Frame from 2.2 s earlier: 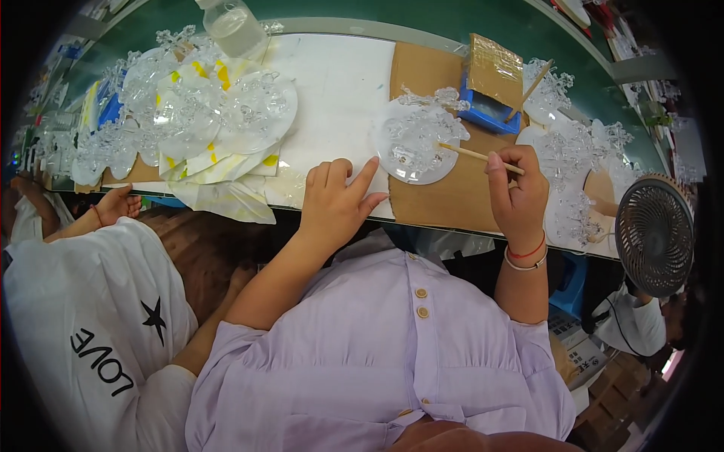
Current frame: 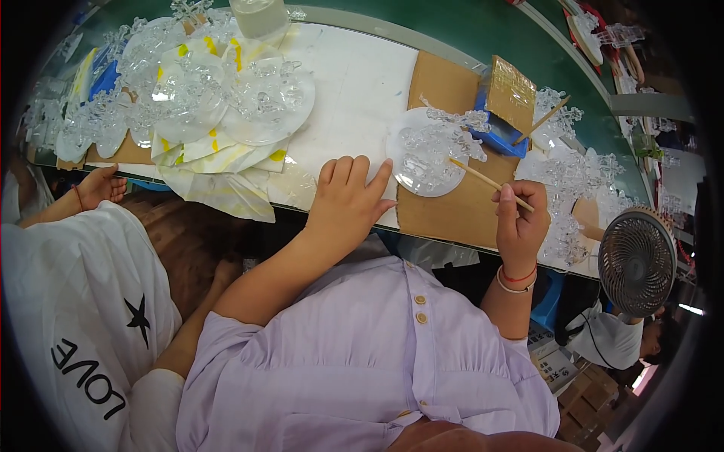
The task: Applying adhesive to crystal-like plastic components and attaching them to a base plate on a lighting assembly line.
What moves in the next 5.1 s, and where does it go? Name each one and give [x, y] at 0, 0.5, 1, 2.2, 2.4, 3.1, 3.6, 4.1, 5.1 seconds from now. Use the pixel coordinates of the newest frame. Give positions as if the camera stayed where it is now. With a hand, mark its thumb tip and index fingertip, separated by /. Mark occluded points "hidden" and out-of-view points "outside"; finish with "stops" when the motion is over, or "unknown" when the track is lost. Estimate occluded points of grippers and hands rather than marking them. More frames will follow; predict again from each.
wooden-handled glue brush: [486, 181] [487, 181] [487, 179] [492, 175] [489, 174] [495, 181] [504, 177] [501, 181] [498, 195]
crystal ornament on round white base: [431, 149] [431, 149] [431, 149] [446, 164] [445, 162] [444, 158] [433, 151] [427, 149] [441, 155]
left hand: [386, 205]/[390, 166] [388, 198]/[388, 159] [386, 203]/[387, 165] [456, 130]/[477, 119] [448, 125]/[473, 119] [458, 127]/[467, 108] [428, 118]/[427, 103] [420, 110]/[414, 95] [435, 121]/[449, 88]
right hand: [505, 188]/[506, 190] [505, 189]/[507, 188] [504, 187]/[506, 187] [505, 177]/[506, 178] [495, 180]/[498, 179] [500, 191]/[508, 190] [509, 183]/[511, 184] [505, 190]/[507, 188] [498, 208]/[504, 205]

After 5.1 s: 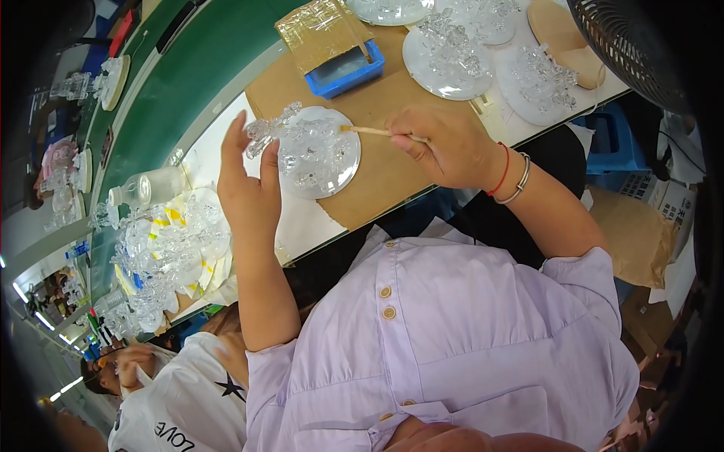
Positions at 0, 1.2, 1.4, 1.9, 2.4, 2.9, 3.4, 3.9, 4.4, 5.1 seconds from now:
wooden-handled glue brush: [380, 132] [382, 163] [391, 154] [350, 69] [346, 67] [374, 80] [367, 164] [367, 158] [371, 164] [373, 169]
crystal ornament on round white base: [315, 150] [313, 151] [303, 152] [292, 151] [300, 151] [304, 149] [307, 147] [307, 151] stops
left hand: [273, 144]/[247, 119] [271, 140]/[262, 131] [262, 145]/[252, 136] [254, 155]/[239, 144] [263, 159]/[252, 152] [267, 156]/[256, 150] [264, 157]/[253, 152] [267, 160]/[255, 156] [267, 165]/[256, 163] [271, 141]/[259, 120]
right hand: [396, 141]/[397, 133] [407, 183]/[407, 178] [426, 163]/[424, 161] [362, 64]/[368, 58] [353, 61]/[364, 54] [397, 76]/[404, 74] [385, 174]/[393, 171] [384, 155]/[393, 159] [383, 168]/[390, 167] [385, 178]/[392, 177]

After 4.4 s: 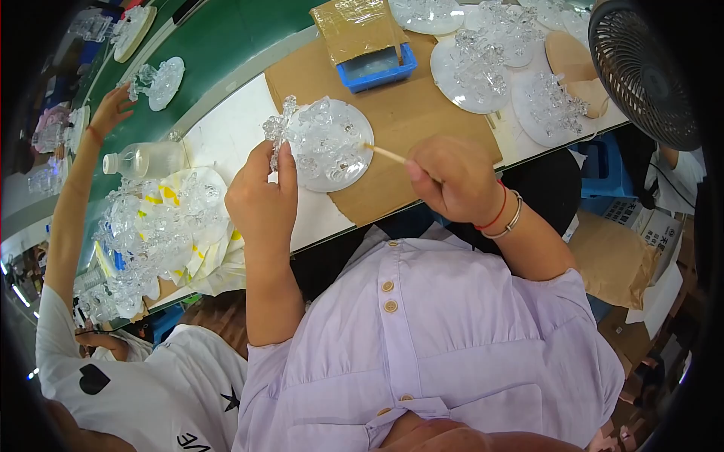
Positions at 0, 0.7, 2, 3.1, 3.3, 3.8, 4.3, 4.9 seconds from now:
wooden-handled glue brush: [398, 158] [399, 163] [389, 179] [399, 186] [405, 165] [464, 150] [411, 171] [410, 151]
left hand: [284, 148]/[272, 144] [296, 122]/[287, 99] [292, 141]/[281, 124] [296, 152]/[294, 127] [292, 153]/[295, 128] [307, 157]/[294, 142] [322, 169]/[303, 154] [320, 170]/[303, 155]
right hand: [409, 164]/[417, 164] [410, 174]/[418, 173] [408, 188]/[418, 188] [410, 205]/[419, 202] [416, 179]/[426, 178] [490, 160]/[493, 158] [429, 182]/[433, 177] [424, 156]/[427, 157]

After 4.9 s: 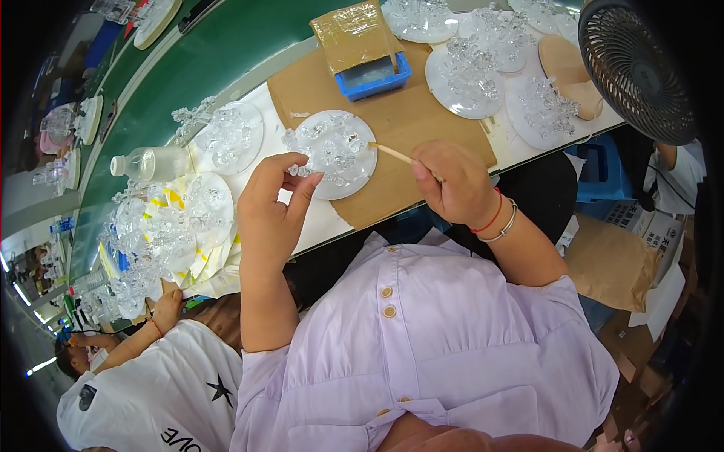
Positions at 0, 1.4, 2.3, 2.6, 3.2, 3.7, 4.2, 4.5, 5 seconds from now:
wooden-handled glue brush: [400, 157] [392, 179] [393, 150] [399, 164] [400, 173] [393, 179] [383, 194] [399, 181] [435, 112]
left hand: [317, 177]/[301, 162] [315, 179]/[299, 158] [332, 179]/[310, 170] [315, 188]/[286, 171] [333, 228]/[321, 207] [332, 226]/[318, 206] [309, 191]/[277, 163] [318, 185]/[303, 158] [335, 184]/[324, 178]
right hand: [414, 162]/[417, 162] [400, 192]/[410, 190] [406, 157]/[412, 154] [412, 174]/[418, 171] [421, 177]/[424, 175] [414, 189]/[420, 189] [402, 204]/[407, 203] [416, 182]/[418, 182] [456, 120]/[460, 113]

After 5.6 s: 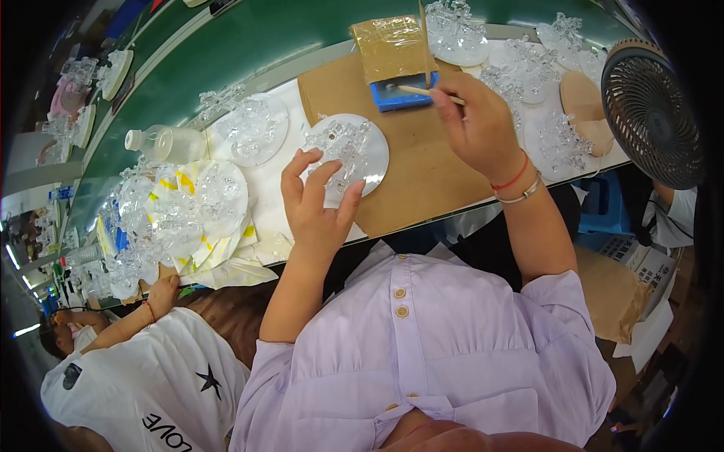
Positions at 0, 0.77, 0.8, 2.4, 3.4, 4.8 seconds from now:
wooden-handled glue brush: [424, 93] [408, 174] [408, 179] [414, 86] [409, 143] [420, 179]
left hand: [354, 177]/[339, 161] [324, 180]/[321, 164] [324, 180]/[320, 164] unknown
right hand: [436, 94]/[439, 86] [425, 180]/[426, 175] [425, 183]/[426, 178] [421, 79]/[427, 75] [424, 143]/[429, 141] [437, 184]/[439, 180]

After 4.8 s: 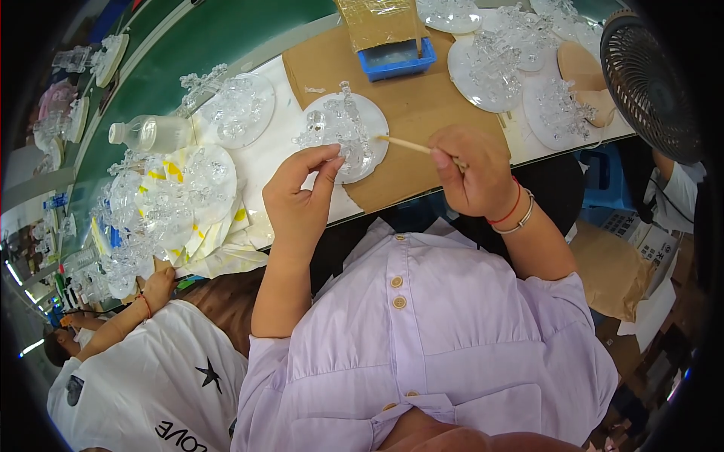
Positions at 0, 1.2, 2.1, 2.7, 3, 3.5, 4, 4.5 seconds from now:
wooden-handled glue brush: [416, 147] [420, 160] [421, 157] [456, 145] [492, 135] [484, 103] [348, 88] [283, 82]
crystal ornament on round white base: [345, 133] [350, 134] [353, 137] [354, 136] [362, 133] [347, 147] [256, 227] [205, 242]
left hand: [338, 160]/[333, 147] [358, 162]/[351, 151] [350, 165]/[339, 149] [364, 147]/[329, 85] [387, 151]/[349, 76] [366, 168]/[319, 106] [308, 253]/[194, 213] [282, 267]/[170, 259]
right hand: [434, 151]/[437, 147] [438, 161]/[441, 162] [439, 162]/[442, 160] [486, 148]/[485, 148] [542, 168]/[532, 148] [503, 204]/[493, 174] [384, 185]/[369, 209] [322, 170]/[284, 154]

